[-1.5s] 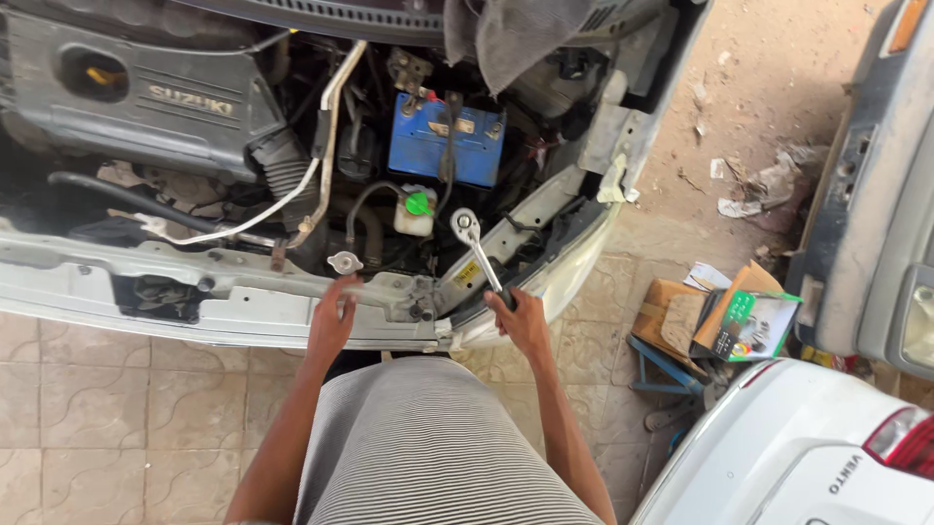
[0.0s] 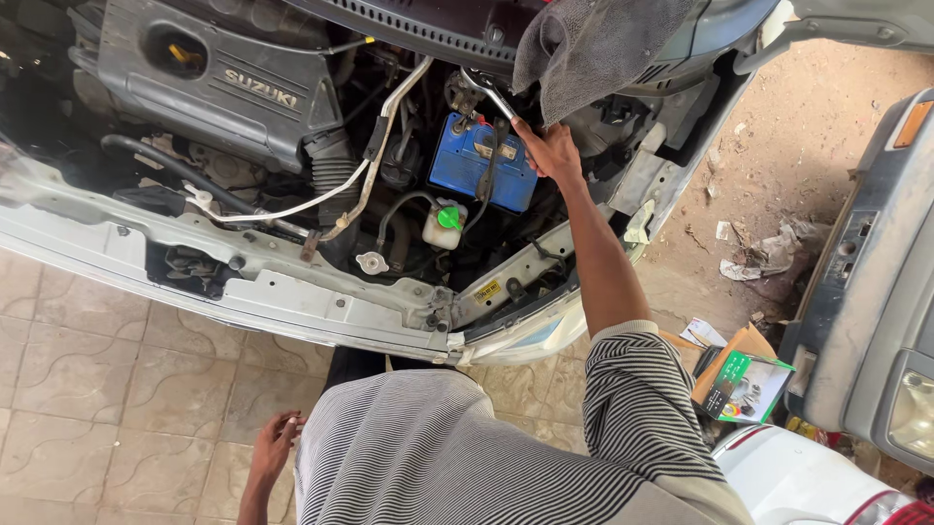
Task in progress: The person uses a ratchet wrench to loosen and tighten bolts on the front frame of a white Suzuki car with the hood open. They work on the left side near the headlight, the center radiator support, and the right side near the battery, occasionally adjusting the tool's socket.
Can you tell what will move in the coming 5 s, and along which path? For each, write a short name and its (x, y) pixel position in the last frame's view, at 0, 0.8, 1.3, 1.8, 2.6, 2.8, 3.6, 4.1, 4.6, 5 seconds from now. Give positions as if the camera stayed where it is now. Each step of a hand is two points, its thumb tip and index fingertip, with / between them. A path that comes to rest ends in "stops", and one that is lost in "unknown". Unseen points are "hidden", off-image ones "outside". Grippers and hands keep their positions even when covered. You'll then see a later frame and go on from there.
chrome ratchet wrench with black handle: (509, 112) (486, 124) (477, 192) (480, 220) (494, 132) (491, 128) (484, 123) (491, 127) (471, 133) (460, 136)
left hand: (299, 408)/(303, 401) (300, 386)/(306, 379) (415, 212)/(404, 169) (458, 199)/(460, 162) (383, 260)/(391, 252) (350, 304)/(359, 297) (320, 317)/(332, 314) (310, 321)/(322, 316) (314, 317)/(326, 313) (316, 313)/(328, 309)
right hand: (513, 120)/(532, 158) (488, 134)/(502, 167) (489, 213)/(512, 224) (486, 239)/(512, 238) (498, 148)/(501, 190) (494, 134)/(497, 176) (484, 133)/(495, 174) (490, 133)/(500, 176) (466, 141)/(468, 177) (455, 140)/(438, 175)

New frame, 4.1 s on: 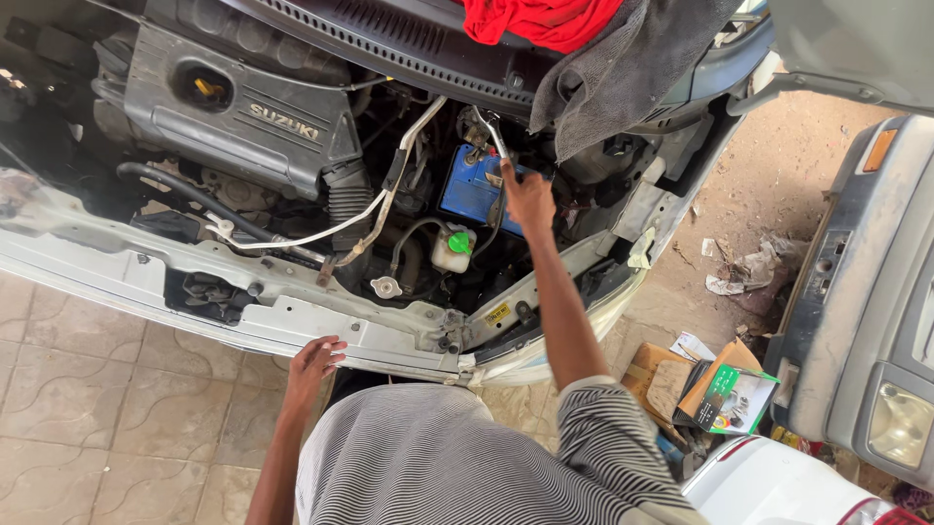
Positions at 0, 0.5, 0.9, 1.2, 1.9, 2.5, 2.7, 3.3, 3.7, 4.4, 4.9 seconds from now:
chrome ratchet wrench with black handle: (504, 153) (482, 158) (474, 162) (475, 255) (538, 316) (609, 317) (652, 266) (648, 244) (641, 241) (630, 219) (626, 239)
left hand: (327, 345)/(337, 339) (331, 341)/(342, 336) (332, 336)/(342, 332) (331, 340)/(340, 334) (345, 353)/(351, 349) (328, 374)/(333, 371) (328, 372)/(333, 367) (321, 380)/(326, 376) (333, 370)/(338, 367) (325, 359)/(330, 357) (331, 360)/(336, 355)
right hand: (503, 159)/(512, 198) (477, 166)/(478, 200) (470, 167)/(453, 200) (475, 268)/(483, 292) (533, 330)/(520, 347) (605, 327)/(579, 339) (651, 272)/(619, 286) (645, 248)/(614, 265) (635, 243)/(603, 261) (633, 208)/(596, 212) (627, 234)/(594, 249)

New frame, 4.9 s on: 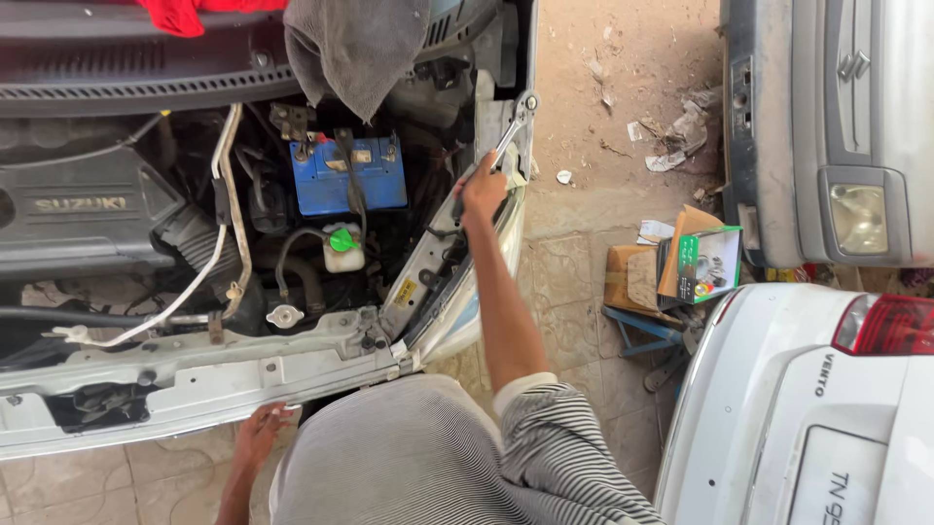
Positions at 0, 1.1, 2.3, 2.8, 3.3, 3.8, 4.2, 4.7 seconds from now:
chrome ratchet wrench with black handle: (496, 153) (514, 143) (469, 111) (536, 156) (529, 157) (494, 160) (472, 118) (506, 171)
left hand: (281, 401)/(288, 394) (272, 399)/(281, 391) (260, 414)/(269, 407) (265, 414)/(272, 408) (267, 415)/(275, 409) (269, 403)/(278, 396) (259, 409)/(269, 400) (258, 412)/(267, 407)
right hand: (494, 147)/(473, 177) (511, 149)/(497, 178) (474, 103)/(430, 105) (537, 157)/(521, 188) (531, 158)/(515, 188) (492, 156)/(468, 183) (476, 111)/(432, 117) (500, 175)/(480, 203)

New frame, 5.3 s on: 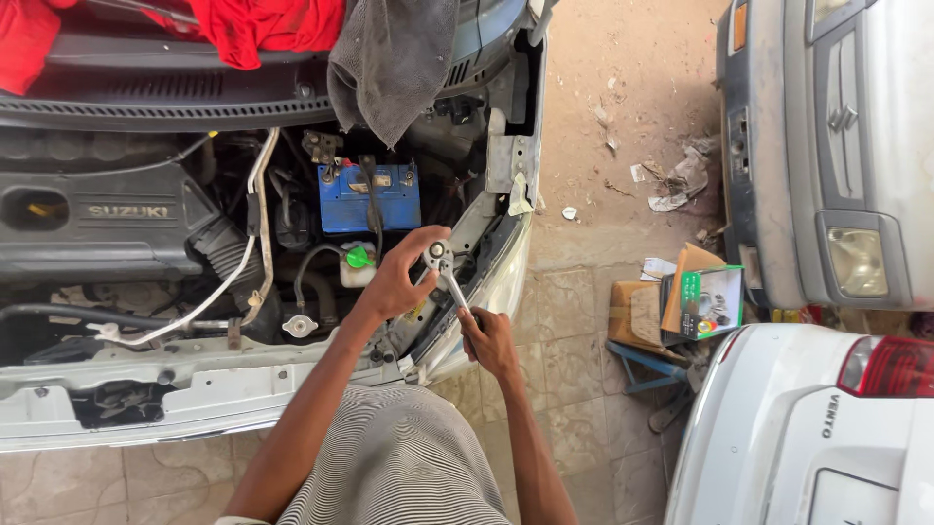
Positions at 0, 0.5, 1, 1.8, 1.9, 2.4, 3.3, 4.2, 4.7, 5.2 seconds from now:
chrome ratchet wrench with black handle: (458, 296) (455, 297) (531, 192) (521, 191) (526, 188) (510, 187) (547, 185) (492, 178) (521, 189) (562, 181)
left hand: (437, 273)/(447, 230) (444, 273)/(441, 236) (341, 337)/(341, 321) (281, 394)/(288, 384) (272, 399)/(280, 389) (270, 404)/(280, 395) (265, 404)/(273, 397) (284, 399)/(292, 393) (273, 416)/(280, 411) (262, 423)/(267, 418)
right hand: (461, 310)/(466, 336) (459, 314)/(465, 338) (531, 197)/(511, 225) (516, 194)/(502, 221) (521, 192)/(505, 222) (504, 188)/(488, 221) (545, 189)/(551, 222) (488, 175)/(466, 193) (516, 188)/(504, 219) (557, 187)/(574, 211)

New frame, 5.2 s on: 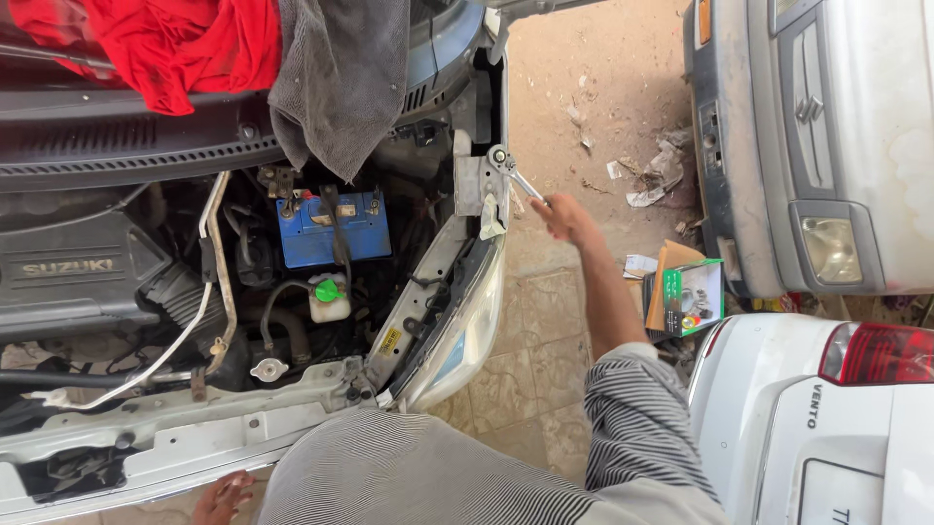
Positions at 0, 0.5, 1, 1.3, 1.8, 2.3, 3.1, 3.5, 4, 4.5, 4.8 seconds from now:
chrome ratchet wrench with black handle: (534, 193) (502, 203) (456, 195) (472, 199) (515, 195) (534, 190) (447, 192) (469, 205) (477, 204) (524, 194) (535, 175)
left hand: (243, 465)/(248, 459) (257, 453)/(263, 443) (269, 448)/(277, 439) (259, 454)/(269, 447) (250, 463)/(258, 458) (241, 477)/(247, 476) (250, 460)/(259, 453) (255, 459)/(264, 453) (252, 454)/(260, 446) (239, 454)/(246, 447) (241, 458)/(248, 452)
right hand: (530, 199)/(549, 221) (497, 204)/(499, 237) (454, 188)/(434, 208) (467, 197)/(452, 228) (511, 201)/(518, 227) (530, 194)/(546, 217) (450, 179)/(419, 200) (466, 197)/(448, 227) (473, 202)/(460, 233) (521, 201)/(537, 223) (529, 183)/(549, 190)

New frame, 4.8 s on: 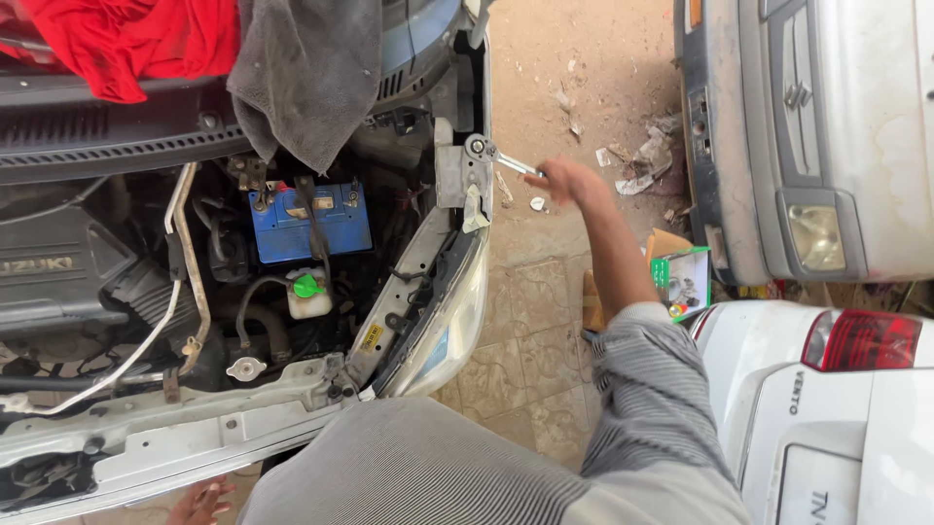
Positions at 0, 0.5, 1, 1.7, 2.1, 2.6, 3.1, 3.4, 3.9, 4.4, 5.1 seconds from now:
chrome ratchet wrench with black handle: (528, 171) (455, 287) (361, 371) (316, 454) outside outside outside outside outside (123, 365) outside
left hand: (225, 462)/(232, 455) (242, 431)/(245, 426) (335, 343)/(306, 313) (279, 460)/(264, 428) outside/(154, 484) outside outside outside outside outside outside
right hand: (522, 179)/(543, 186) (453, 294)/(451, 324) (365, 387)/(389, 387) (335, 462)/(358, 454) outside outside outside outside outside (126, 393)/(162, 401) outside

